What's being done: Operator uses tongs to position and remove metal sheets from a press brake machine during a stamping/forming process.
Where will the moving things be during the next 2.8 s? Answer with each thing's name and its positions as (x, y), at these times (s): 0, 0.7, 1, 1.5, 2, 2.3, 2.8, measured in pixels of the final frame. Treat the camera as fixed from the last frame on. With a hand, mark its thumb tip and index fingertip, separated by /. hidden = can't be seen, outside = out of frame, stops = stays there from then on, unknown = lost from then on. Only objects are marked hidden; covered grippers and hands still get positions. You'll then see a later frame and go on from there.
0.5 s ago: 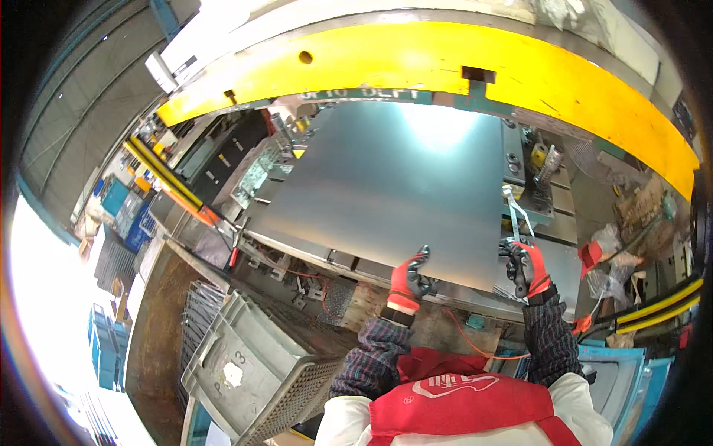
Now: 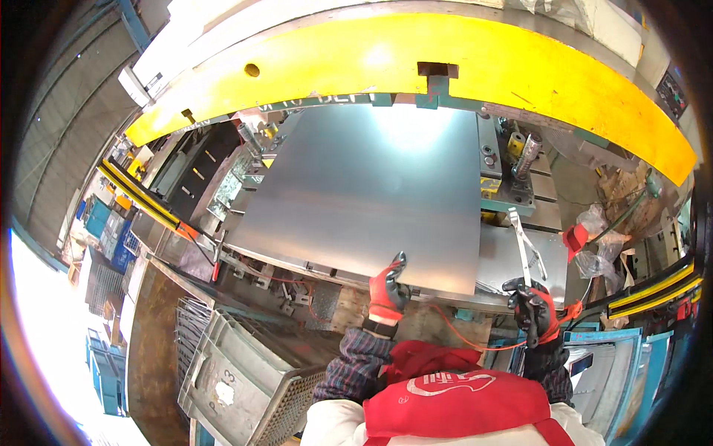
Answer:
large grey metal sheet: (373, 195) (366, 191) (364, 192) (393, 190) stops
silver ratchet wrench with black socket: (525, 265) (487, 239) (491, 243) (412, 330) (385, 341) (367, 356) (380, 359)
left hand: (398, 275)/(400, 258) (403, 268)/(401, 256) (395, 270)/(397, 257) (433, 334)/(441, 314) (392, 343)/(403, 328) (383, 348)/(392, 338) (391, 351)/(402, 337)
right hand: (526, 288)/(513, 286) (476, 276)/(481, 267) (482, 276)/(483, 267) (447, 367)/(441, 345) (559, 309)/(566, 306) (592, 301)/(599, 294) (556, 308)/(569, 296)

